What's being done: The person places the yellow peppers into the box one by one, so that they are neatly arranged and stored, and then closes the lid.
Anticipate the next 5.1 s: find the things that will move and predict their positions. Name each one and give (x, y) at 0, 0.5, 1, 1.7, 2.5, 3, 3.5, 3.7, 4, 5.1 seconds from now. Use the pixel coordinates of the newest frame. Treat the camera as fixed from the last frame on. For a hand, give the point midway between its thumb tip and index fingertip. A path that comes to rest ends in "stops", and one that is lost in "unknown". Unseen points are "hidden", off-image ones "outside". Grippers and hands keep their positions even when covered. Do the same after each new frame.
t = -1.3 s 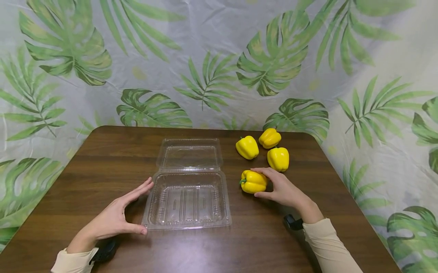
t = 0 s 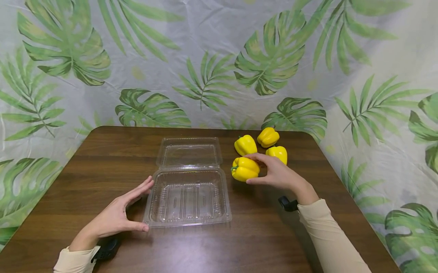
yellow bell pepper: (245, 169) (233, 166) (216, 168) (189, 180) (177, 189) stops
right hand: (248, 170) (235, 167) (217, 168) (191, 180) (179, 187) (175, 187) (175, 184) (175, 184) (177, 178) (237, 147)

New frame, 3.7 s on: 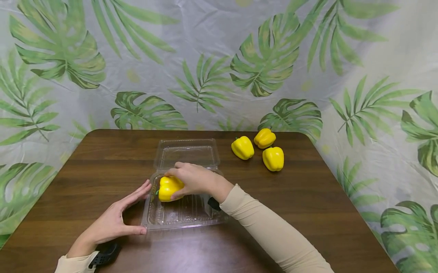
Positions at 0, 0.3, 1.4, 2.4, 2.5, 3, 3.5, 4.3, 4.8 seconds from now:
right hand: (172, 186) (174, 180) (234, 148) (274, 148) (274, 149) (276, 151) (276, 152) (277, 148) (274, 146)

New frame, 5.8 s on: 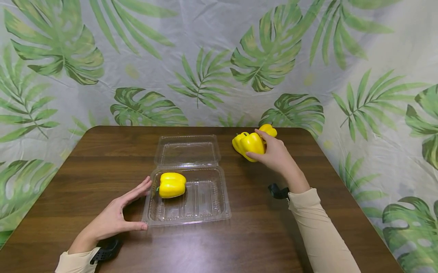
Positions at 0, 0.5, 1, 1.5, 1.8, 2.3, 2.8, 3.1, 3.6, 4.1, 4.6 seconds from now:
yellow bell pepper: (253, 146) (235, 156) (224, 167) (215, 173) (213, 173) (207, 176) (204, 182) stops
right hand: (254, 141) (236, 152) (223, 163) (216, 169) (213, 170) (206, 173) (203, 180) (202, 183) (202, 183) (201, 182) (222, 149)

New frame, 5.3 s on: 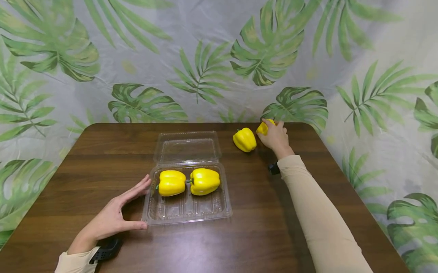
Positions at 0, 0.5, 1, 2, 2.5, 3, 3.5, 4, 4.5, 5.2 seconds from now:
yellow bell pepper: (244, 140) (244, 140) (244, 140) (244, 140) (244, 140) (244, 140) (244, 140) (244, 141) (241, 143) (226, 147)
right hand: (263, 126) (262, 130) (263, 131) (257, 129) (253, 127) (249, 131) (248, 135) (248, 135) (245, 138) (229, 143)

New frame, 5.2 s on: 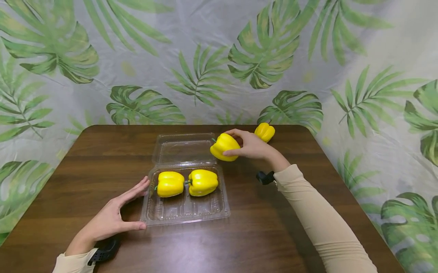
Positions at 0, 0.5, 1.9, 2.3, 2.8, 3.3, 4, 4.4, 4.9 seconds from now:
yellow bell pepper: (225, 147) (211, 155) (186, 191) (179, 199) (175, 204) (173, 205) stops
right hand: (226, 145) (212, 154) (184, 189) (178, 196) (173, 201) stops

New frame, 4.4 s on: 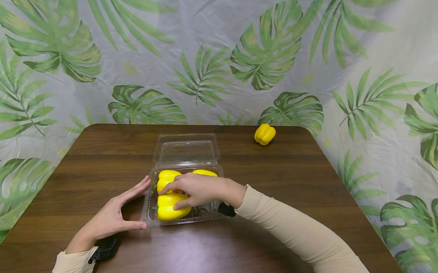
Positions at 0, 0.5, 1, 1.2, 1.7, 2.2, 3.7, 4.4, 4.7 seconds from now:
right hand: (172, 201) (171, 202) (169, 200) (170, 199) (178, 185) (197, 161) (265, 130) stops

